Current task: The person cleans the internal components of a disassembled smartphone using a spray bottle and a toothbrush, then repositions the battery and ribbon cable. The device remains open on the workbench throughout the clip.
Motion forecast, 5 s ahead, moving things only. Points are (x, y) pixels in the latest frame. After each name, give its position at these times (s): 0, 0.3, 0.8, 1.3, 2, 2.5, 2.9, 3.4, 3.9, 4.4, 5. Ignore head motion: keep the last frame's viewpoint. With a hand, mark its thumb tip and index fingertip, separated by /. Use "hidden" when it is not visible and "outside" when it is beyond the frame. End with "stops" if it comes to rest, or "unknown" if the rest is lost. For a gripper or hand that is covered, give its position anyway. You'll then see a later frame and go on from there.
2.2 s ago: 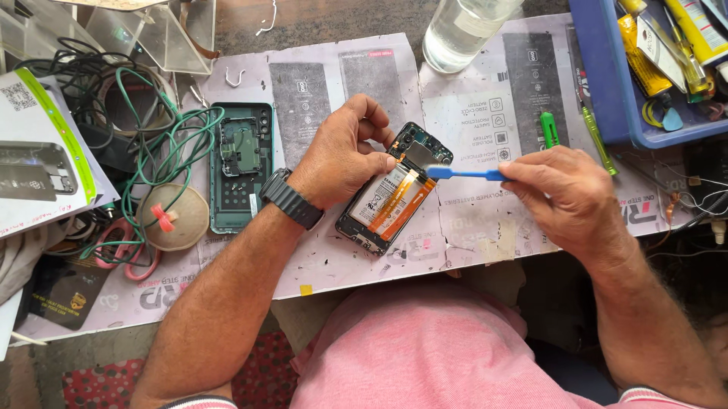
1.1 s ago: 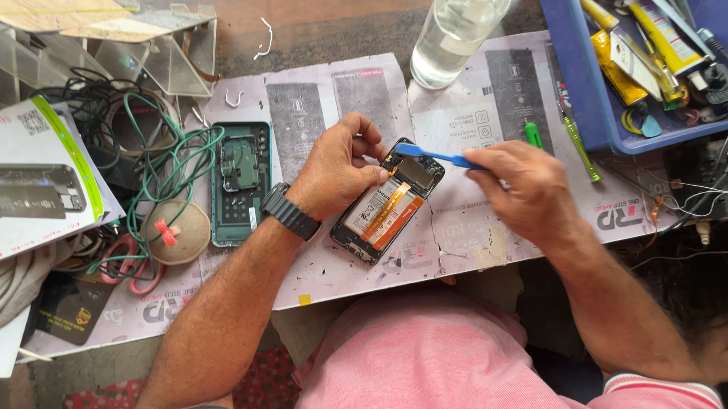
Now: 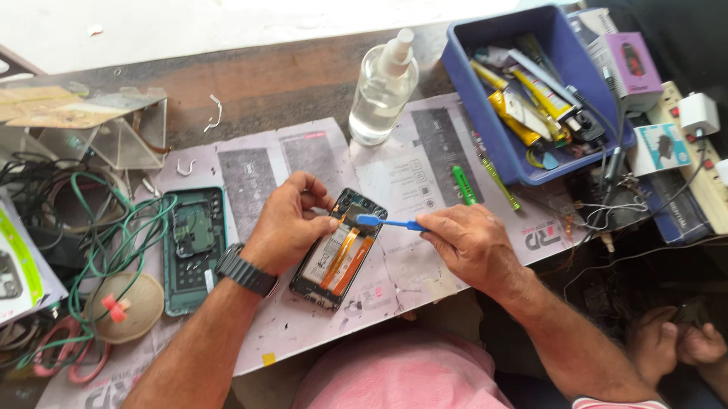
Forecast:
opened black smartphone: (339, 249) (343, 245) (338, 245) (339, 242) (337, 225) (335, 227) stops
blue toothbrush: (414, 225) (422, 216) (427, 237) (434, 227) hidden hidden hidden hidden hidden hidden hidden
left hand: (334, 223)/(326, 197) (334, 221)/(325, 193) (332, 222)/(322, 193) (330, 219)/(321, 190) (322, 205)/(307, 178) (324, 209)/(312, 179) (325, 209)/(317, 182) (322, 210)/(316, 182) (322, 210)/(317, 182) (305, 211)/(314, 180) (311, 211)/(317, 181)
right hand: (426, 229)/(425, 215) (430, 228)/(432, 212) (431, 253)/(433, 239) (438, 239)/(440, 223) (366, 176)/(367, 150) (352, 184)/(343, 161) (338, 197)/(333, 167) (338, 201)/(330, 168) (336, 203)/(330, 170) (340, 203)/(335, 169) (345, 203)/(336, 170)

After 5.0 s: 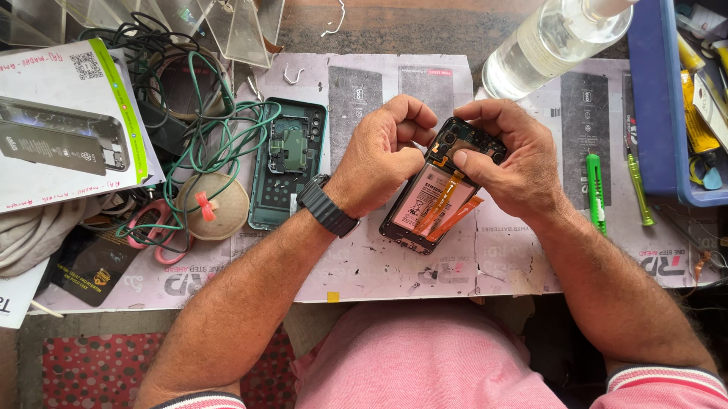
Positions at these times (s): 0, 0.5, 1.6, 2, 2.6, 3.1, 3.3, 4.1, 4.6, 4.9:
left hand: (417, 156)/(433, 123) (416, 163)/(433, 126) (431, 149)/(432, 130) (429, 151)/(431, 129) (428, 154)/(429, 127) (426, 153)/(423, 125) (415, 147)/(425, 114) (421, 158)/(419, 118) (416, 154)/(423, 109) (418, 156)/(421, 109)
right hand: (458, 158)/(460, 117) (458, 166)/(461, 116) (459, 159)/(459, 121) (456, 164)/(458, 123) (454, 165)/(457, 123) (455, 166)/(457, 123) (457, 164)/(460, 121) (449, 169)/(453, 128) stops

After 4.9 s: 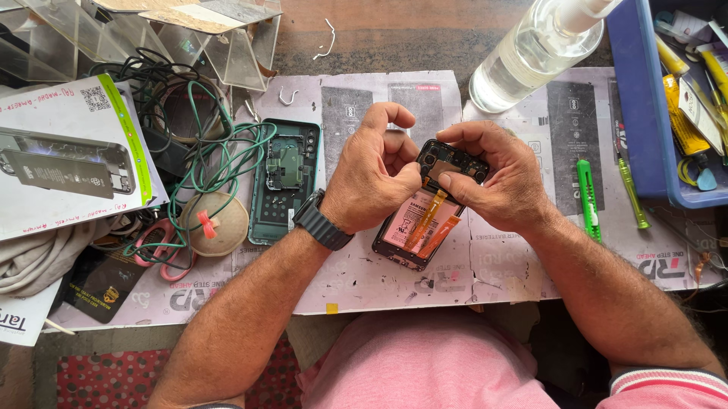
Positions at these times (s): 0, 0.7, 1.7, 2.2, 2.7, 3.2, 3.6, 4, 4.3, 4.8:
opened black smartphone: (430, 204) (429, 191) (423, 192) (423, 194) (425, 195) (423, 194) (424, 194) (421, 194) (422, 189) (423, 186)
left hand: (409, 167)/(410, 122) (419, 185)/(429, 158) (414, 190)/(426, 159) (438, 204)/(427, 158) (428, 170)/(427, 164) (425, 204)/(424, 161) (425, 202)/(426, 161) (425, 174)/(426, 160) (421, 166)/(426, 152) (419, 166)/(425, 151)
right hand: (442, 179)/(444, 139) (452, 167)/(449, 145) (502, 211)/(489, 165) (449, 208)/(436, 155) (485, 176)/(470, 151) (438, 204)/(440, 136) (442, 182)/(441, 135) (460, 160)/(450, 124) (470, 160)/(456, 118) (473, 169)/(456, 122)

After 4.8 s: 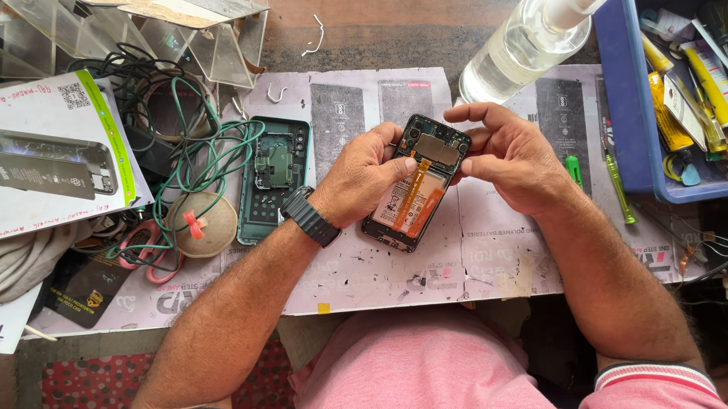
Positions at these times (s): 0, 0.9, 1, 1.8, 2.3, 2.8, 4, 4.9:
opened black smartphone: (416, 183) (415, 184) (415, 185) (416, 185) (415, 185) (416, 183) (406, 134) (392, 149)
left hand: (412, 163)/(418, 148) (405, 152)/(416, 150) (404, 151)/(415, 150) (406, 152)/(417, 152) (405, 151)/(415, 155) (404, 150)/(413, 155) (411, 182)/(409, 100) (337, 108)/(425, 104)
right hand: (466, 165)/(449, 118) (457, 163)/(446, 121) (457, 161)/(446, 121) (459, 154)/(446, 124) (458, 153)/(447, 123) (459, 148)/(445, 123) (504, 113)/(467, 106) (520, 106)/(460, 112)

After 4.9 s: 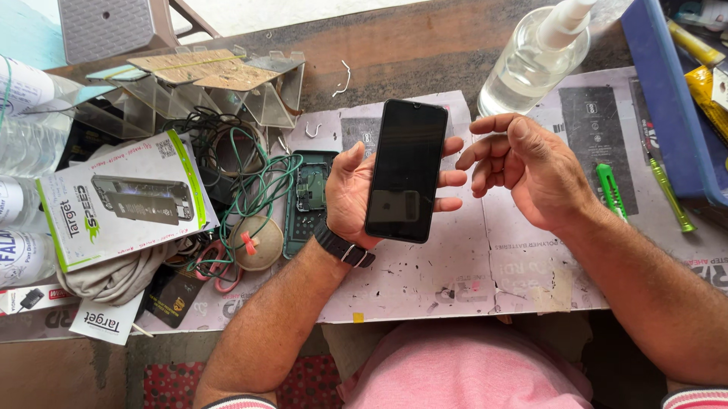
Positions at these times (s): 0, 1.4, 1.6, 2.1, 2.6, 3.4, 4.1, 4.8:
opened black smartphone: (406, 170) (395, 163) (409, 165) (444, 166) (431, 180) (426, 201) (427, 203) (420, 209)
left hand: (353, 140)/(437, 127) (356, 144)/(409, 124) (368, 158)/(400, 118) (371, 161)/(400, 119) (429, 187)/(403, 126) (436, 192)/(419, 153) (432, 186)/(415, 145) (431, 191)/(412, 150)
right hand: (527, 121)/(476, 130) (471, 177)/(445, 163) (449, 202)/(430, 166) (468, 168)/(445, 162) (449, 203)/(436, 174) (457, 183)/(443, 183) (451, 187)/(448, 185) (443, 198)/(431, 180)

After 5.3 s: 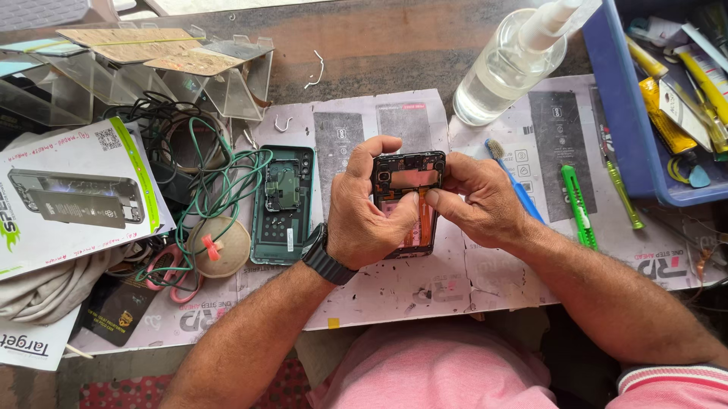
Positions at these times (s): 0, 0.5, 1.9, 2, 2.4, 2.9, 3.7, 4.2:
right hand: (429, 196)/(419, 180) (429, 214)/(422, 184) (424, 225)/(418, 184) (425, 226)/(418, 185) (426, 200)/(416, 187) (426, 198)/(417, 190) (435, 202)/(421, 192) (435, 202)/(420, 192)

